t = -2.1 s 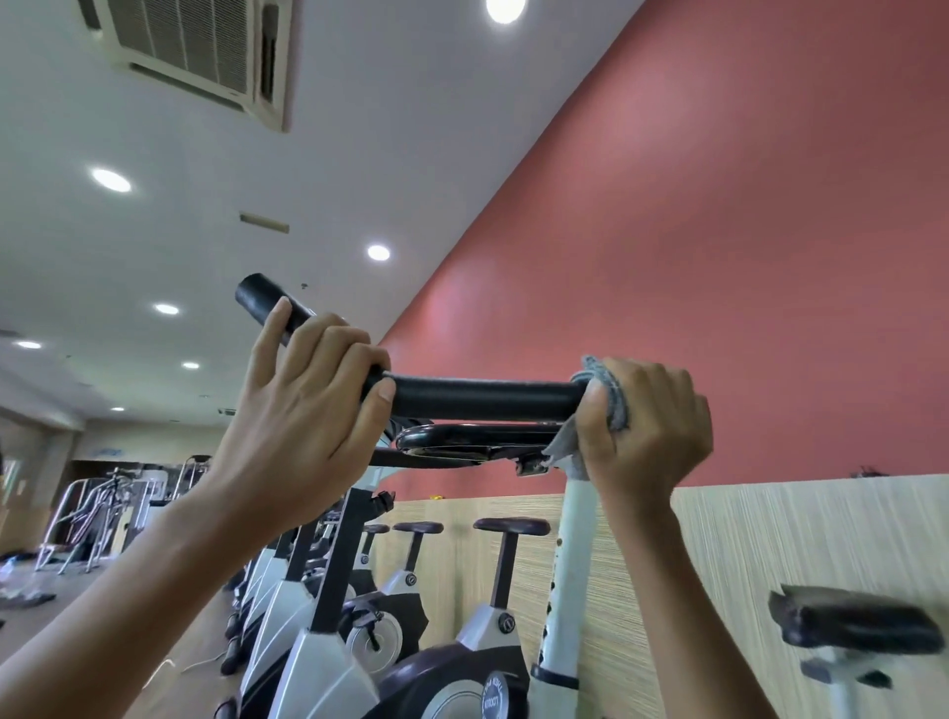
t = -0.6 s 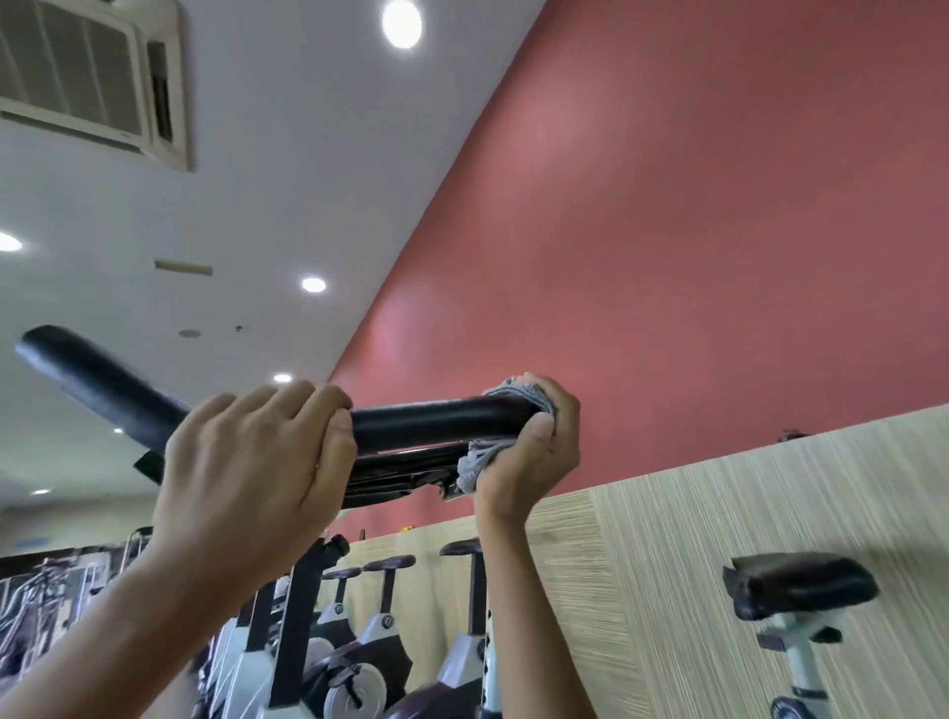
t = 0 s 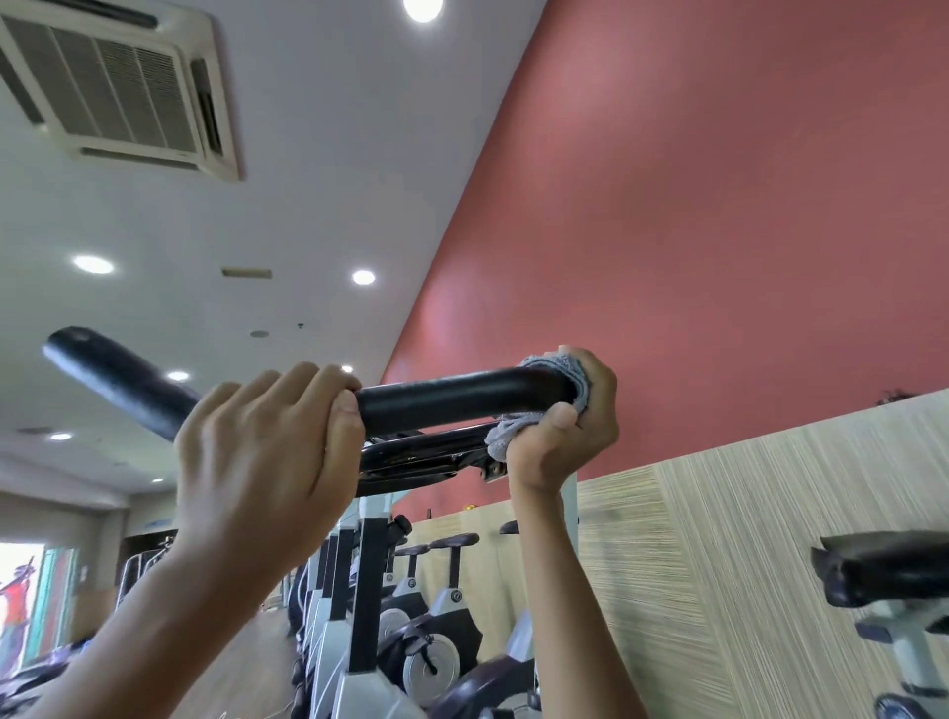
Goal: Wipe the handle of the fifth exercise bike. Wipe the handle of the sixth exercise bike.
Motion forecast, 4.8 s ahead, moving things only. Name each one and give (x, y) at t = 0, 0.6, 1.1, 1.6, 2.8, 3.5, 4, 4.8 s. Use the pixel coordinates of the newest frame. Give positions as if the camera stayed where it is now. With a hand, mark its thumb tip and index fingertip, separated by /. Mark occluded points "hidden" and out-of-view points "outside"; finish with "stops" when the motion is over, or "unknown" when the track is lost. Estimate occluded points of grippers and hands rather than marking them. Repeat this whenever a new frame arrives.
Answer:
small grey towel: (543, 396) (547, 390) (536, 386) (532, 404) (410, 436) (355, 388) (94, 375) outside
left hand: (329, 384)/(337, 407) (326, 385)/(338, 408) (327, 393)/(340, 407) (327, 396)/(343, 404) (208, 390)/(223, 427) (219, 425)/(240, 450) outside outside
right hand: (591, 397)/(559, 350) (581, 366)/(531, 352) (555, 353)/(532, 353) (570, 349)/(540, 358) (308, 351)/(376, 412) (322, 366)/(374, 406) (120, 357)/(145, 415) outside

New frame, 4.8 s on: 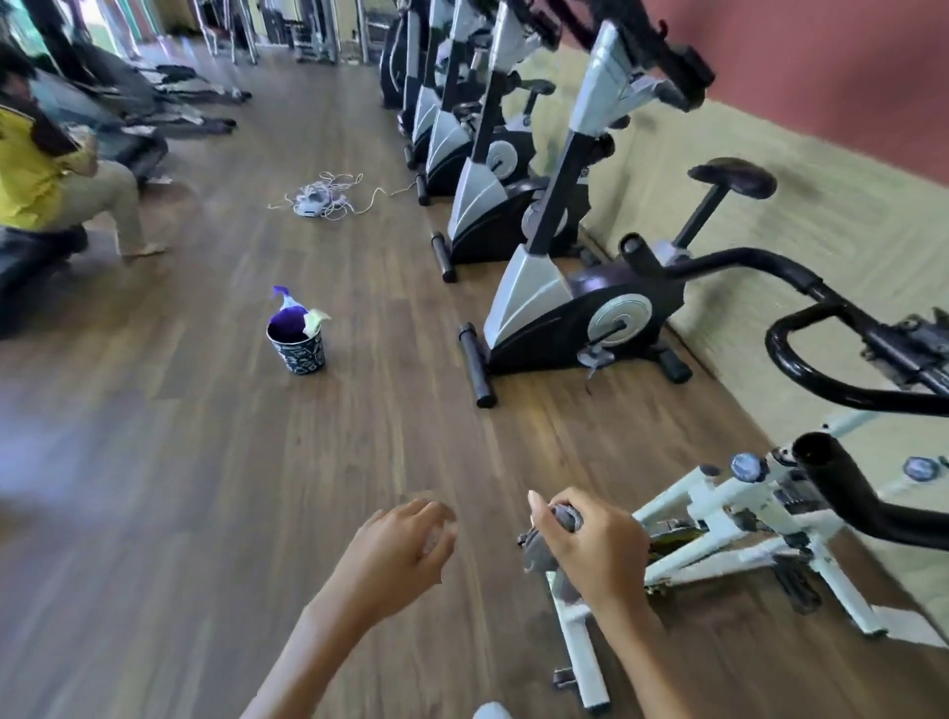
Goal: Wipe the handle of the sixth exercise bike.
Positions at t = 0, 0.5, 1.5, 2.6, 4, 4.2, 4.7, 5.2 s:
small grey towel: (555, 544) (521, 355) (598, 274) (651, 226) (633, 259) (628, 247) (651, 240) (635, 264)
left hand: (453, 529)/(459, 516) (461, 312)/(463, 325) (618, 248)/(621, 272) (690, 259)/(693, 282) stops
right hand: (537, 492)/(561, 523) (520, 322)/(531, 350) (622, 261)/(607, 279) (669, 204)/(667, 223) (649, 265)/(656, 271) (694, 252)/(660, 259) (684, 227)/(659, 243) (673, 265)/(660, 275)

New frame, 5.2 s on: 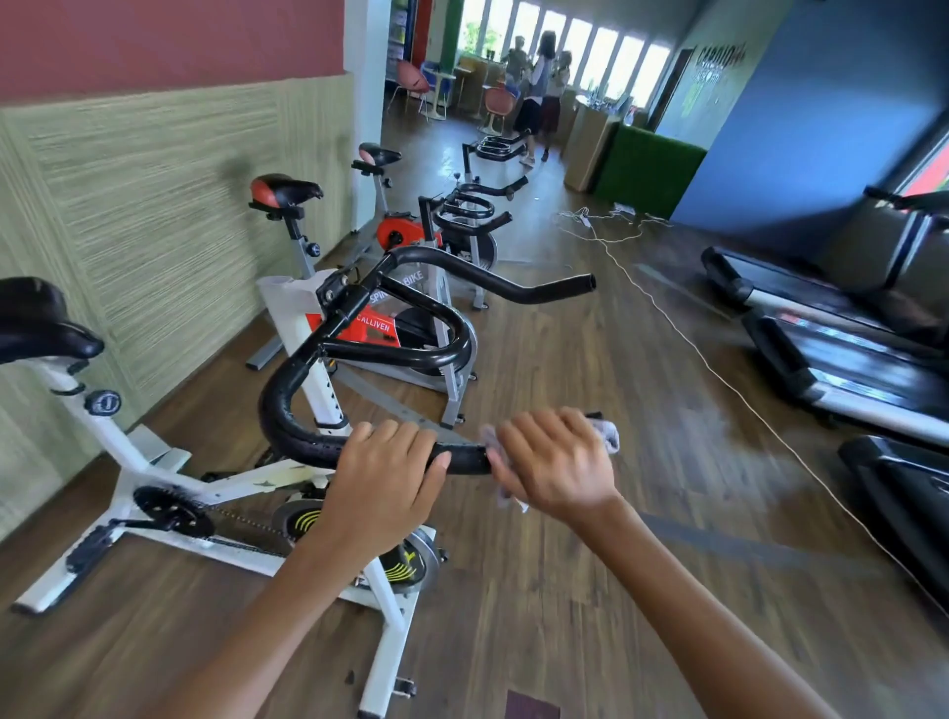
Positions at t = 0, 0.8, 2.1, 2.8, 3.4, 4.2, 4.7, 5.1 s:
small grey towel: (556, 449) (566, 446) (554, 415) (553, 437) (547, 458) (556, 462) (545, 466) (521, 470)
left hand: (440, 446)/(416, 453) (437, 449)/(418, 450) (420, 475)/(404, 457) (420, 476)/(409, 452) (419, 475)/(405, 446) (420, 480)/(405, 446) (419, 478)/(400, 434) (416, 480)/(396, 440)
right hand: (497, 434)/(518, 437) (495, 419)/(522, 446) (598, 439)/(620, 400) (596, 469)/(642, 427) (548, 473)/(636, 445) (523, 466)/(605, 446) (488, 480)/(511, 421) (471, 479)/(479, 433)

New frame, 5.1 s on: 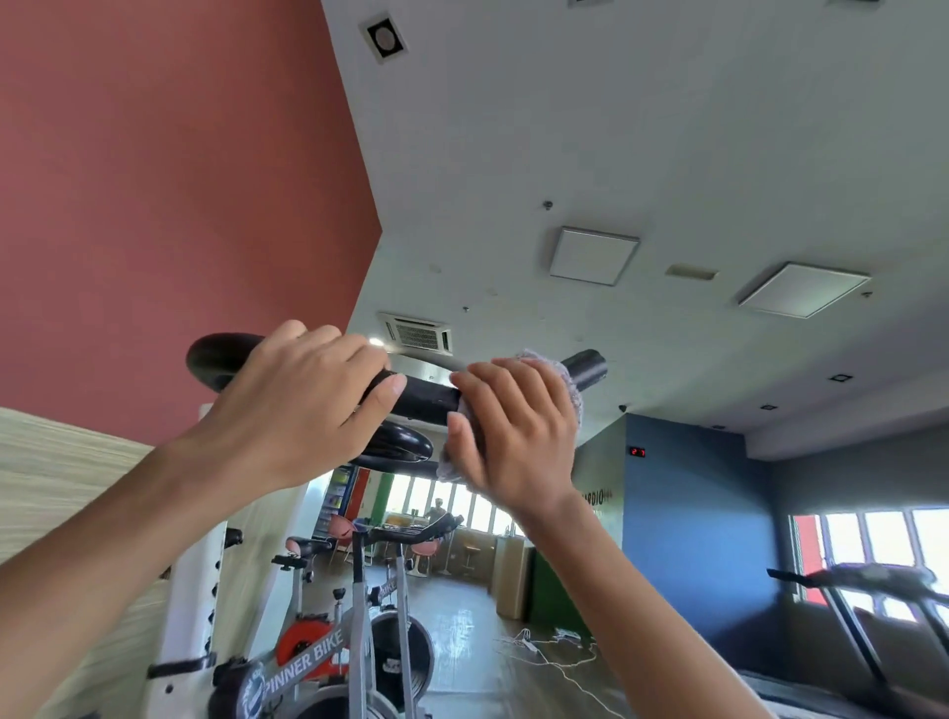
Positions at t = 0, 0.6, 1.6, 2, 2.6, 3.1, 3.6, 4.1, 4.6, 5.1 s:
small grey towel: (523, 400) (518, 404) (484, 389) (365, 384) (382, 377) (347, 379) (258, 379) (259, 393) (259, 383) (260, 343)
left hand: (395, 364)/(363, 387) (382, 363)/(365, 388) (456, 355)/(441, 381) (372, 354)/(354, 383) (435, 360)/(420, 397) (349, 341)/(332, 380) (264, 356)/(225, 356) (258, 378)/(231, 376) (258, 365)/(242, 366) (269, 332)/(242, 341)
right hand: (464, 395)/(465, 379) (455, 359)/(488, 407) (525, 399)/(528, 400) (545, 396)/(546, 369) (529, 406)/(544, 408) (564, 384)/(580, 385) (565, 375)/(571, 385) (479, 421)/(508, 413) (445, 370)/(469, 414) (414, 350)/(438, 384)

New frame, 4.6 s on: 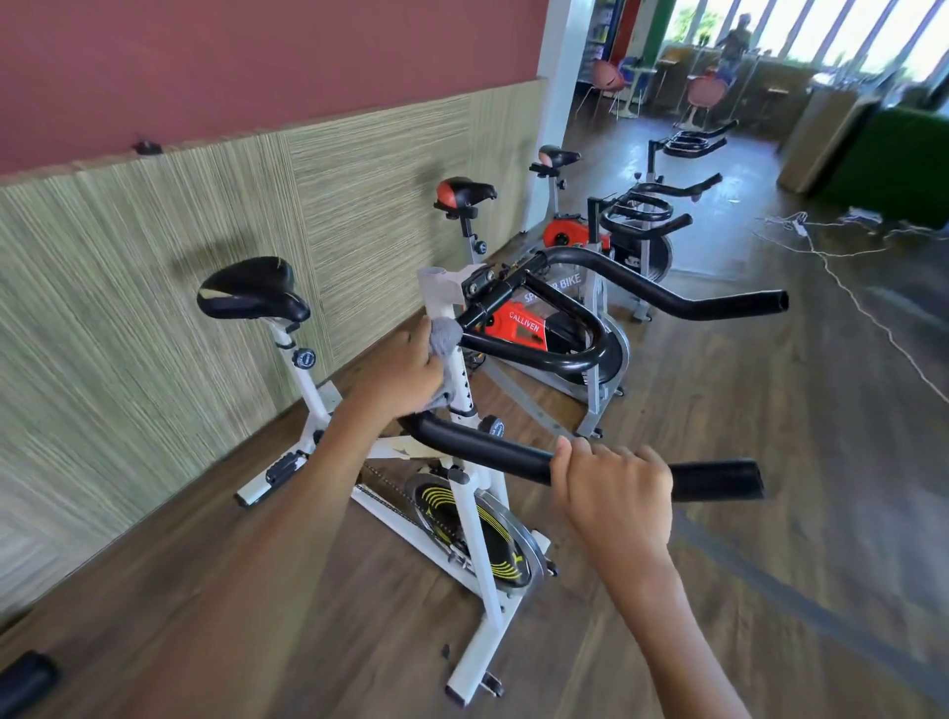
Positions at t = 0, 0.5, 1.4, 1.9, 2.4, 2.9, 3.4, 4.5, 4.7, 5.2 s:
small grey towel: (442, 350) (428, 373) (476, 458) (454, 442) (457, 479) (432, 439) (445, 451) (415, 440) (400, 413) (427, 434)
left hand: (436, 349)/(428, 313) (429, 390)/(417, 343) (484, 469)/(471, 448) (450, 454)/(435, 419) (447, 491)/(471, 457) (433, 469)/(426, 397) (480, 488)/(457, 417) (439, 472)/(422, 409) (397, 435)/(405, 377) (457, 464)/(425, 405)
right hand: (576, 433)/(587, 486) (545, 423)/(556, 477) (514, 456)/(538, 470) (554, 478)/(580, 473) (557, 477)/(581, 463) (536, 493)/(574, 463) (530, 507)/(565, 466) (572, 478)/(560, 483) (576, 476)/(558, 491) (572, 472)/(558, 470)

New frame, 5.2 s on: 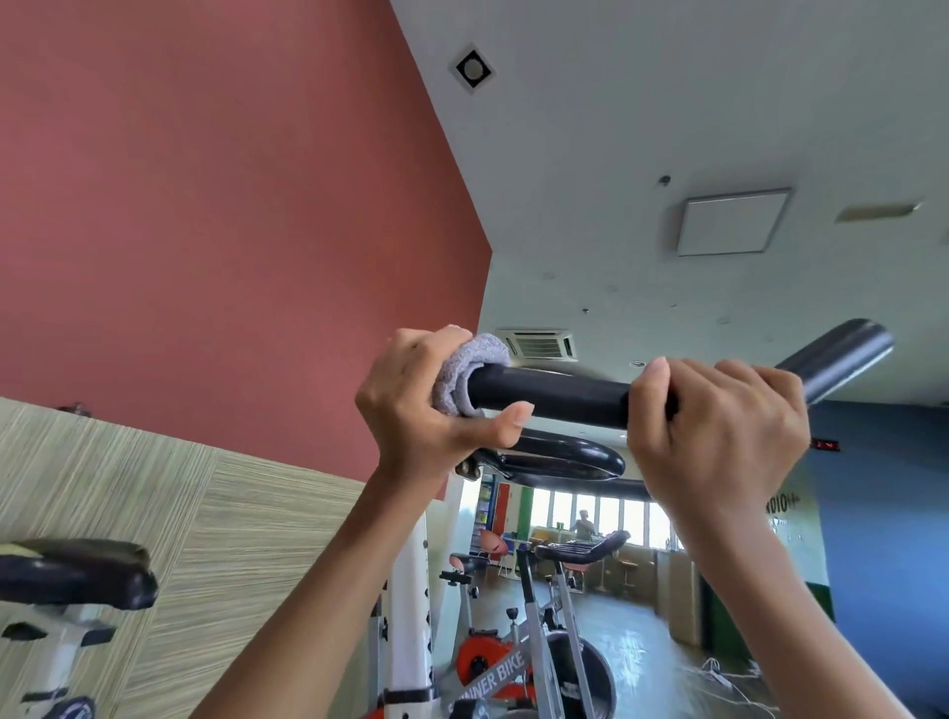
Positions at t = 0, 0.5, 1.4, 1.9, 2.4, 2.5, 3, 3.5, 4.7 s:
small grey towel: (467, 372) (471, 369) (421, 373) (413, 390) (492, 389) (497, 387) (475, 383) (441, 389) (638, 380)
left hand: (520, 383)/(466, 341) (527, 375)/(473, 343) (481, 372)/(441, 338) (453, 381)/(441, 358) (546, 385)/(532, 345) (480, 340)/(493, 319) (515, 342)/(527, 341) (414, 350)/(452, 355) (639, 348)/(624, 412)
right hand: (682, 354)/(659, 415) (637, 381)/(648, 386) (632, 377)/(638, 386) (638, 378)/(636, 392) (633, 374)/(636, 405) (631, 374)/(632, 404) (632, 377)/(634, 405) (638, 374)/(638, 412) (797, 459)/(754, 456)

